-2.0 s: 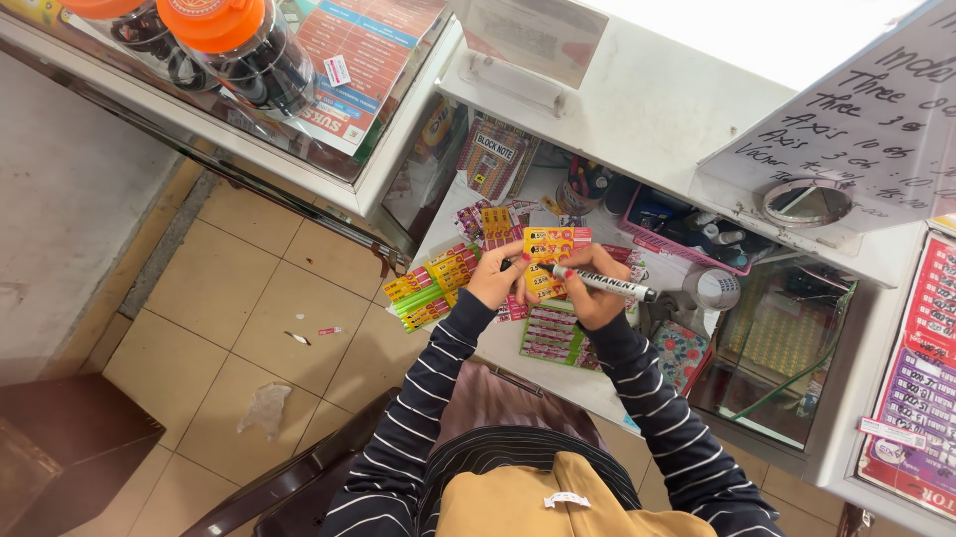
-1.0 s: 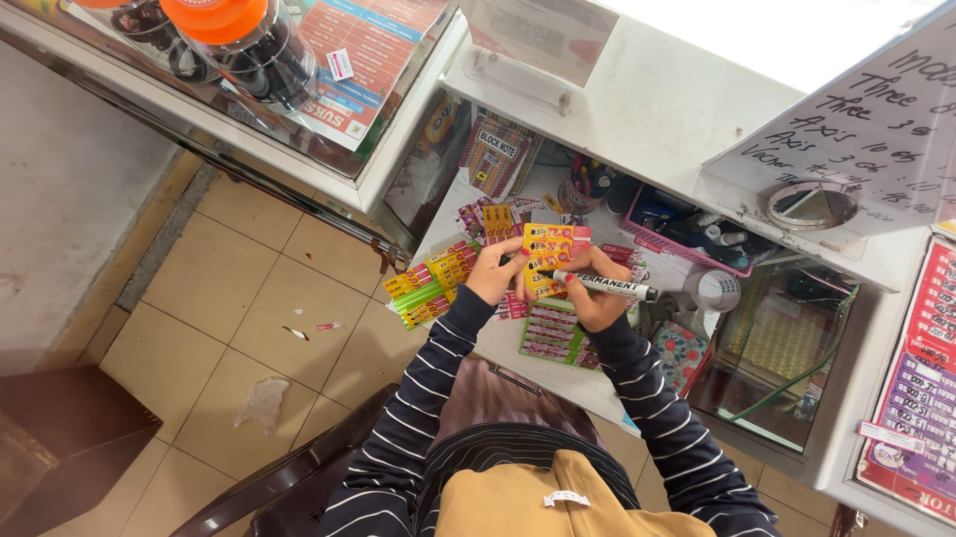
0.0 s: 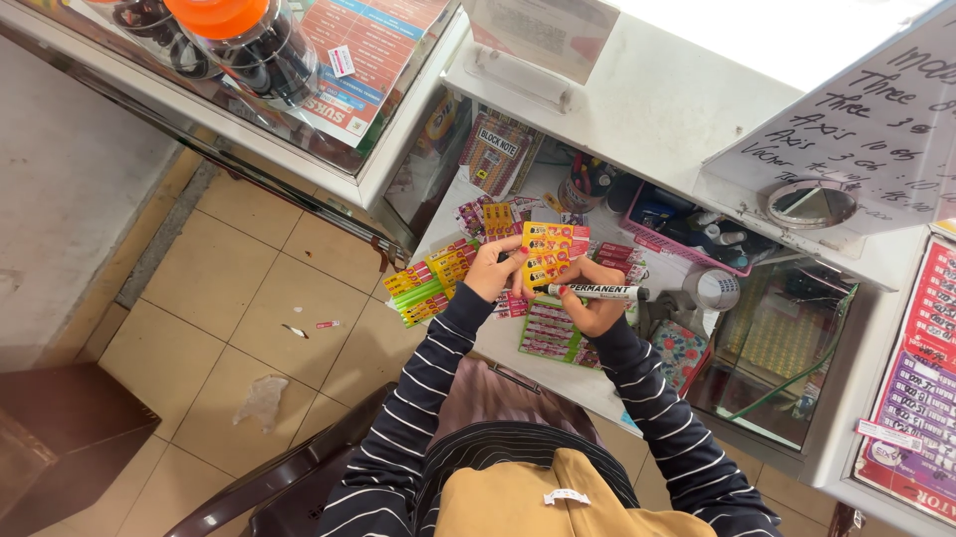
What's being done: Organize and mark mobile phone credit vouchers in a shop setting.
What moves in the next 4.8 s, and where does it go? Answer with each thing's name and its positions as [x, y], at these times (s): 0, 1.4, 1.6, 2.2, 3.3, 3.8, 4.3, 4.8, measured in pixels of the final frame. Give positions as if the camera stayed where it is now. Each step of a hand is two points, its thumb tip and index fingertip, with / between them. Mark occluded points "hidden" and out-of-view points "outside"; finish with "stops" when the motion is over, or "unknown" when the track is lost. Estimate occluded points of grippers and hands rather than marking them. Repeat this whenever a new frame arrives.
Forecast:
white permanent marker: [595, 291] [628, 255] [623, 263] [604, 289] [590, 294] [597, 289] [562, 320] [552, 309]
yellow and pink voucher sheet: [553, 255] [559, 250] [556, 252] [558, 245] [541, 247] [549, 247] [541, 236] [547, 244]
left hand: [525, 251]/[539, 244] [526, 260]/[539, 261] [528, 257]/[542, 261] [532, 255]/[546, 257] [514, 258]/[522, 256] [527, 269]/[534, 272] [519, 259]/[530, 260] [517, 260]/[526, 263]
right hand: [568, 288]/[566, 283] [590, 237]/[630, 214] [592, 240]/[624, 222] [563, 267]/[566, 274] [564, 272]/[566, 274] [588, 270]/[568, 271] [542, 300]/[537, 293] [544, 295]/[529, 300]

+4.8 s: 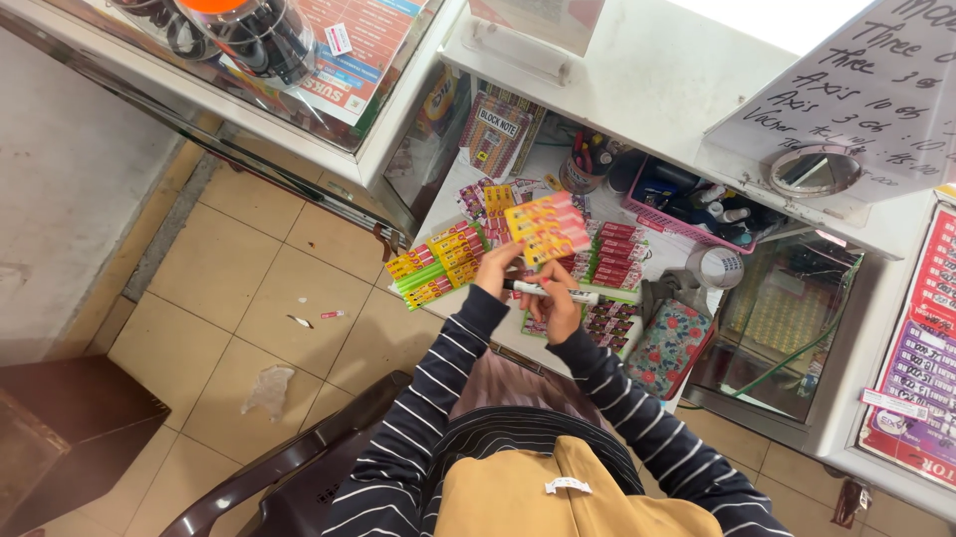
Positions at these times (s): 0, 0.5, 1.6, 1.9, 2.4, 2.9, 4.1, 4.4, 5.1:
white permanent marker: [553, 292] [579, 286] hidden hidden hidden hidden hidden hidden hidden
yellow and pink voucher sheet: [547, 228] [560, 218] [503, 260] [457, 267] [414, 250] [398, 266] hidden hidden hidden
left hand: [517, 244]/[526, 248] [530, 240]/[542, 236] [486, 272]/[491, 271] [445, 286]/[443, 280] [398, 291]/[395, 288] [407, 297]/[404, 295] [391, 285]/[387, 266] [387, 284]/[378, 267] [551, 251]/[546, 240]
right hand: [544, 277]/[529, 283] [570, 272]/[559, 280] [517, 227]/[527, 202] [466, 249]/[463, 241] [432, 242]/[431, 239] [422, 255]/[418, 255] [486, 237]/[487, 217] [492, 241]/[489, 225] [663, 276]/[677, 260]

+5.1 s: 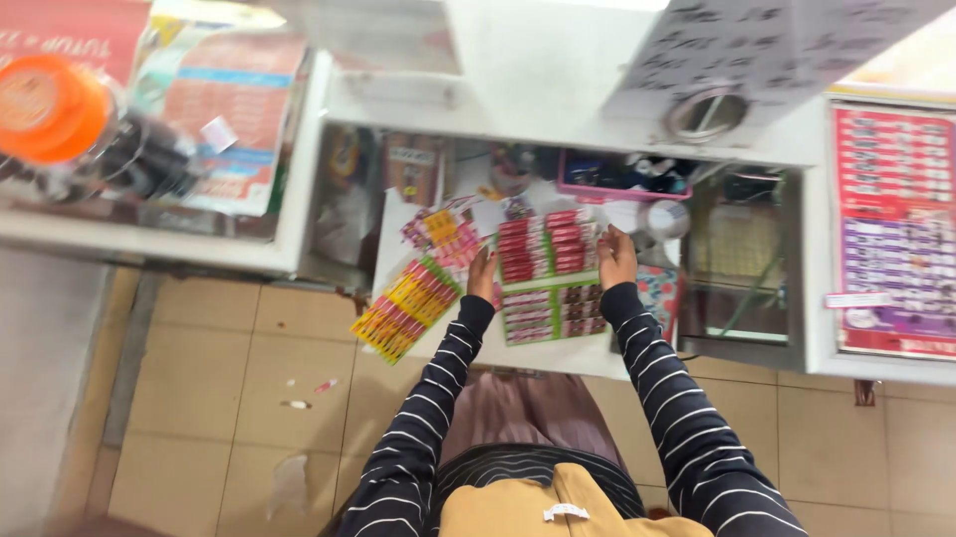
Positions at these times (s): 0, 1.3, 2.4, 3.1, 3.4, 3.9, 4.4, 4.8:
black rack of pink vouchers: hidden hidden hidden hidden hidden hidden [737, 399] [699, 453]
green rack of red vouchers: [547, 246] [517, 257] stops
left hand: [495, 255]/[488, 245] [606, 349]/[593, 326] [765, 386]/[746, 358] [715, 285]/[711, 270] [727, 304]/[724, 288] [743, 367]/[730, 346] [666, 405]/[672, 392] [619, 434]/[641, 438]
right hand: [603, 242]/[611, 223] [616, 346]/[618, 329] [748, 362]/[752, 358] [752, 295]/[748, 289] [772, 300]/[768, 295] [795, 344]/[794, 339] [783, 435]/[778, 421] [770, 477]/[756, 459]

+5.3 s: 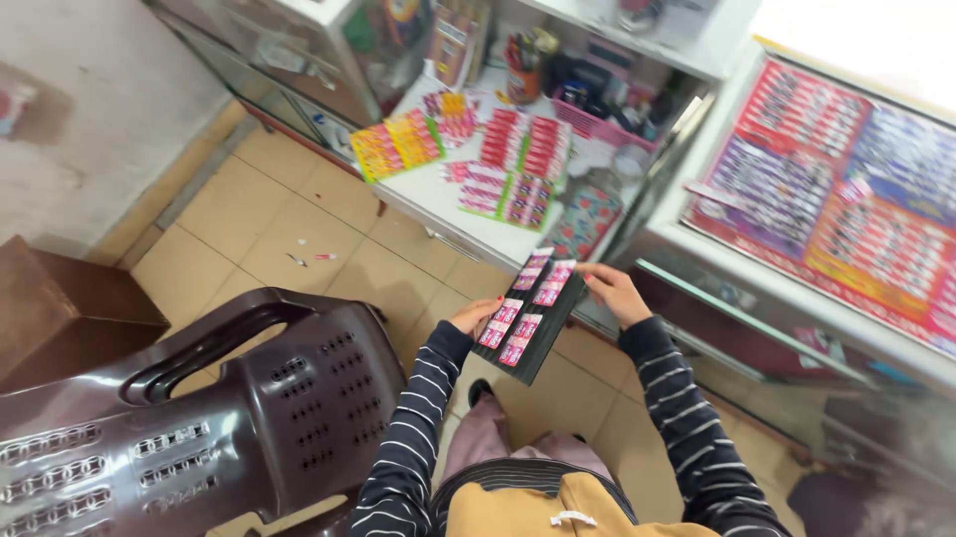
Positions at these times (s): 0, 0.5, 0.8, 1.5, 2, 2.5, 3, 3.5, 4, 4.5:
black rack of pink vouchers: [530, 313] [453, 170] [452, 138] [444, 52] [445, 58] [436, 47] [428, 47] [427, 37] stops
green rack of pink and purple vouchers: [505, 195] [505, 195] [505, 195] [505, 195] [505, 195] [505, 195] [505, 195] [505, 195] [497, 156] [504, 171]
left hand: [500, 299]/[513, 305] [441, 190]/[448, 182] [446, 158]/[443, 147] [389, 62]/[376, 50] [396, 40]/[401, 45] [391, 42]/[399, 50] [387, 41]/[396, 51] [441, 96]/[444, 87] [453, 136]/[453, 139] [451, 151]/[453, 158]
right hand: [586, 281]/[575, 268] [509, 182]/[497, 174] [511, 130]/[508, 123] [494, 43]/[489, 27] [489, 51]/[488, 34] [467, 29]/[465, 15] [448, 44]/[449, 36] [525, 108]/[526, 110] [531, 115]/[528, 105] [549, 130]/[550, 121]

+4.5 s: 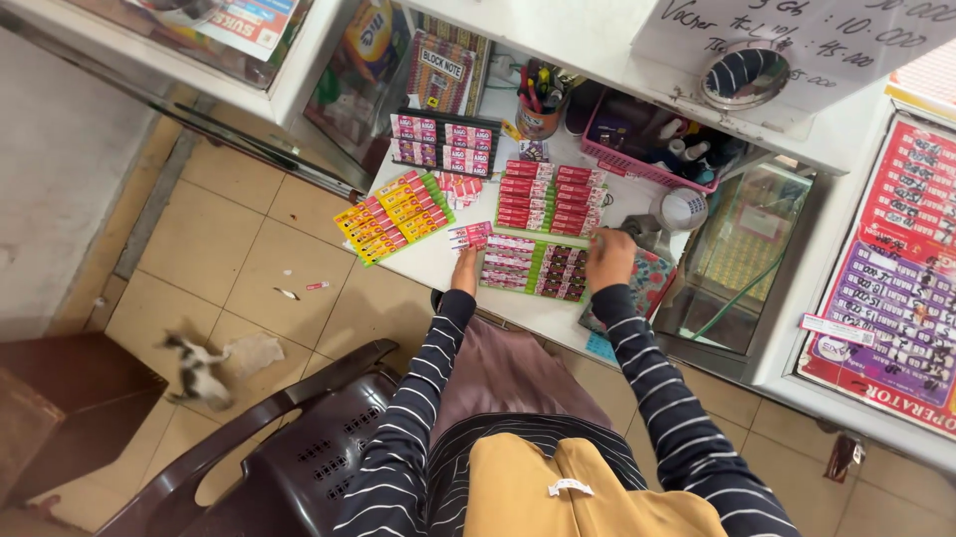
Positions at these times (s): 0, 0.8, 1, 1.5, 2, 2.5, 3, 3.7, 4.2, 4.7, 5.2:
green rack of pink and purple vouchers: [535, 267] [527, 278] [523, 275] [508, 316] [546, 420] [700, 480] [699, 425] [747, 390] [747, 371] [743, 364] hidden
left hand: [469, 246]/[470, 243] [468, 236]/[479, 232] [480, 231]/[491, 216] [521, 242]/[540, 244] [602, 372]/[611, 383] [658, 424]/[668, 448] [641, 415]/[649, 391] [685, 382]/[693, 361] [702, 381]/[711, 370] [711, 374]/[723, 362] [708, 319]/[716, 325]
right hand: [595, 241]/[596, 230] [600, 288]/[588, 282] [593, 301]/[582, 292] [569, 342]/[557, 325] [596, 423]/[593, 404] [736, 510]/[739, 492] [719, 461]/[729, 452] [761, 427]/[789, 424] [771, 400]/[794, 398] [780, 382]/[798, 389] [777, 344]/[793, 346]

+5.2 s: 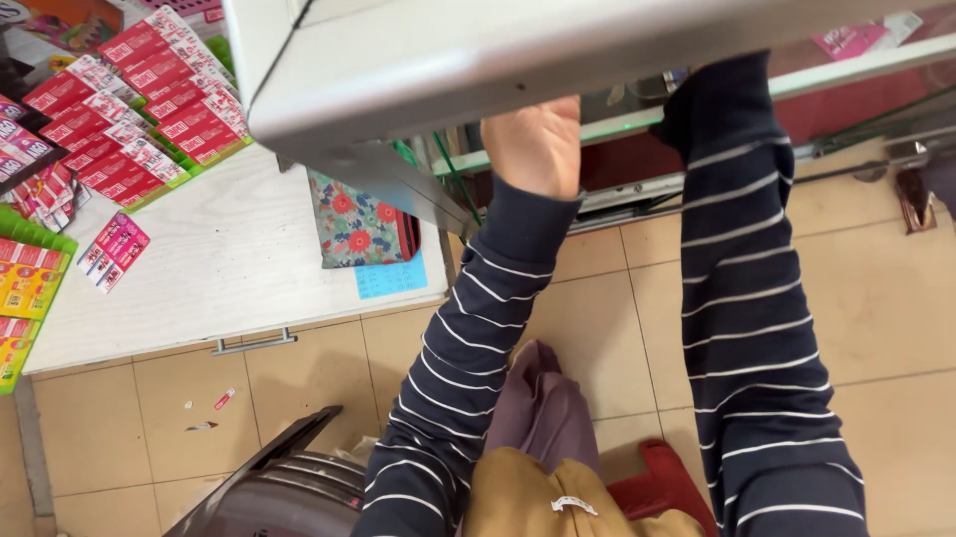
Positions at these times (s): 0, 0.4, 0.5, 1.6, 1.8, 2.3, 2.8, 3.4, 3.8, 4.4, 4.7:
green rack of red vouchers: [137, 110] [137, 110] [137, 110] [137, 110] [137, 110] [137, 110] [195, 155] [127, 169] [138, 212] [373, 404] outside
left hand: [509, 69]/[529, 64] [527, 89]/[535, 68] [525, 92]/[532, 70] [462, 250]/[452, 203] [336, 275]/[326, 233] [170, 217]/[169, 198] [180, 206]/[195, 197] [126, 216]/[141, 201] [109, 240]/[127, 220] [276, 322]/[298, 301] [454, 360]/[490, 346]
right hand: [690, 2]/outside [675, 22]/[695, 1] [673, 29]/[692, 7] [499, 214]/[520, 182] [363, 261]/[378, 231] [171, 201]/[177, 169] [265, 123]/[264, 110] [222, 154]/[218, 137] [279, 218]/[271, 199] [501, 342]/[473, 338] [577, 374]/[537, 351]

